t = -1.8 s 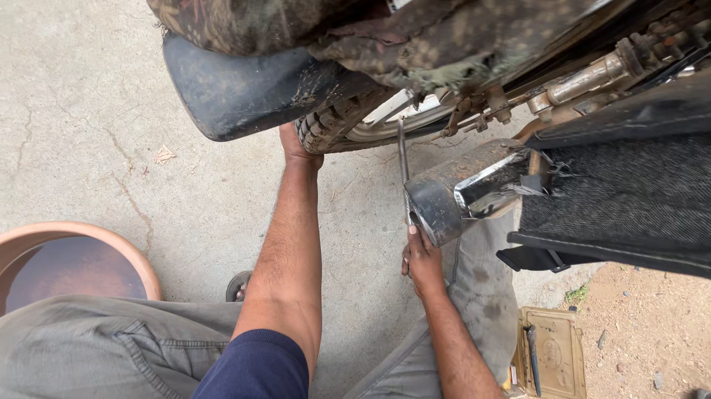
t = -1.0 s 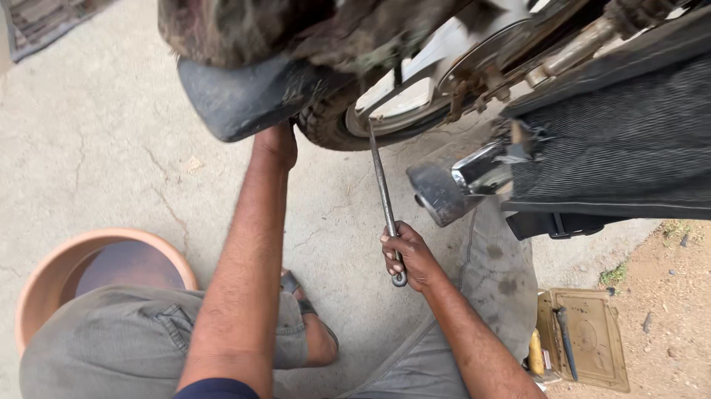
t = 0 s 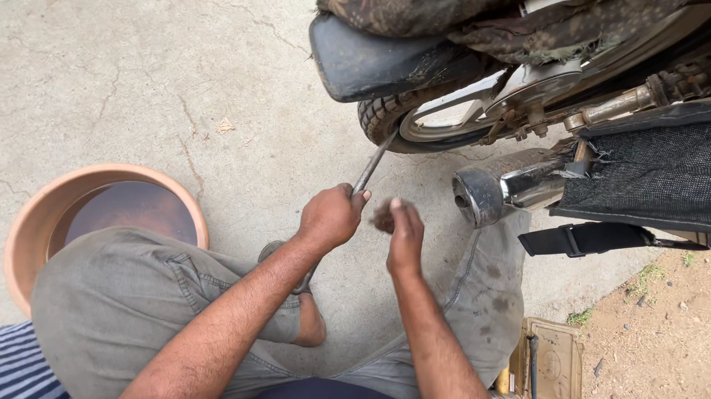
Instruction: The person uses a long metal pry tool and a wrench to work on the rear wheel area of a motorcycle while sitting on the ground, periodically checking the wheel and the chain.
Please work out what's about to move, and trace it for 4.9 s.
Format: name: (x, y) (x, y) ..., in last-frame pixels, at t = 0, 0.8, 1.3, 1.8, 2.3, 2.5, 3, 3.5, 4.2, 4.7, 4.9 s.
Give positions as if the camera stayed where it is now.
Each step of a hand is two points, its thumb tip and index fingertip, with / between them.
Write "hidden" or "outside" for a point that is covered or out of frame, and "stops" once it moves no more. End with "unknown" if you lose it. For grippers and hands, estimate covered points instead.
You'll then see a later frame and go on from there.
long steel tire lever with hooked end: (347, 211) (341, 211) (347, 204) (358, 201) (338, 200) (381, 203) (357, 196) (376, 198) (440, 168) (412, 163) (386, 183)
motorcycle rear wheel: (467, 105) (455, 118) (449, 122) (448, 118) (447, 118) (450, 120) (453, 120) (463, 117) (464, 107) stops
left hand: (368, 196)/(351, 207) (321, 264)/(313, 255) (326, 258)/(320, 249) (342, 252)/(338, 243) (331, 235)/(322, 218) (379, 254)/(366, 232) (350, 235)/(342, 209) (374, 235)/(366, 212) (483, 174)/(487, 182) (429, 171)/(423, 174) (393, 200)/(385, 202)
right hand: (391, 200)/(375, 206) (392, 140)/(419, 125) (381, 140)/(409, 107) (380, 136)/(401, 110) (382, 135)/(402, 111) (379, 138)/(403, 108) (381, 135)/(405, 106) (385, 137)/(407, 109) (512, 230)/(508, 228) (479, 222)/(475, 223) (426, 213)/(431, 204)

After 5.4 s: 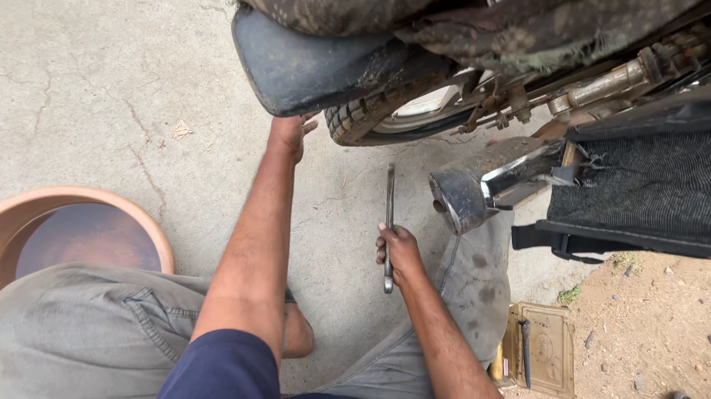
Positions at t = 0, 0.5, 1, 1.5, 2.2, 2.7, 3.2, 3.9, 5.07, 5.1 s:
long steel tire lever with hooked end: (390, 227) (408, 212) (396, 203) (368, 212) (294, 200) (310, 215) (364, 217) (409, 155) (408, 269) (408, 269)
motorcycle rear wheel: (433, 102) (423, 110) (462, 78) (461, 110) (415, 111) (425, 98) (422, 96) (459, 93) (493, 119) (488, 121)
left hand: (304, 98)/(314, 96) (319, 96)/(334, 96) (307, 63)/(319, 53) (367, 99)/(351, 60) (364, 123)/(368, 79) (364, 125)/(367, 76) (360, 127)/(364, 75) (366, 123)/(361, 63) (336, 36)/(341, 26) (336, 36)/(341, 26)
right hand: (381, 224)/(380, 232) (403, 226)/(399, 219) (397, 225)/(385, 224) (365, 235)/(359, 240) (270, 200)/(272, 206) (288, 213)/(288, 221) (341, 220)/(346, 227) (429, 158)/(412, 163) (428, 168)/(435, 171) (428, 167)/(435, 170)

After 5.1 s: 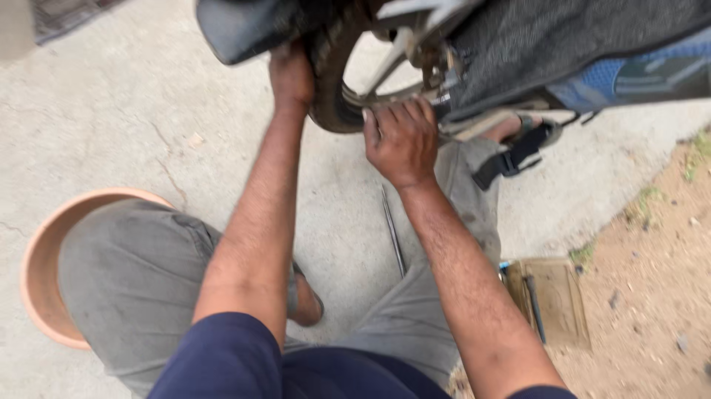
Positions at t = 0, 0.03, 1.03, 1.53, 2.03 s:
motorcycle rear wheel: (394, 55) (389, 56) (392, 48) (391, 37) hidden
short black tire lever: (535, 309) (535, 309) (535, 309) (535, 309) (465, 233)
left hand: (290, 33)/(297, 28) (290, 32)/(297, 28) (276, 56)/(285, 64) (341, 25)/outside unknown
right hand: (364, 111)/(373, 115) (364, 111)/(373, 115) (367, 112)/(370, 106) (377, 133)/(375, 115) (480, 241)/(479, 242)

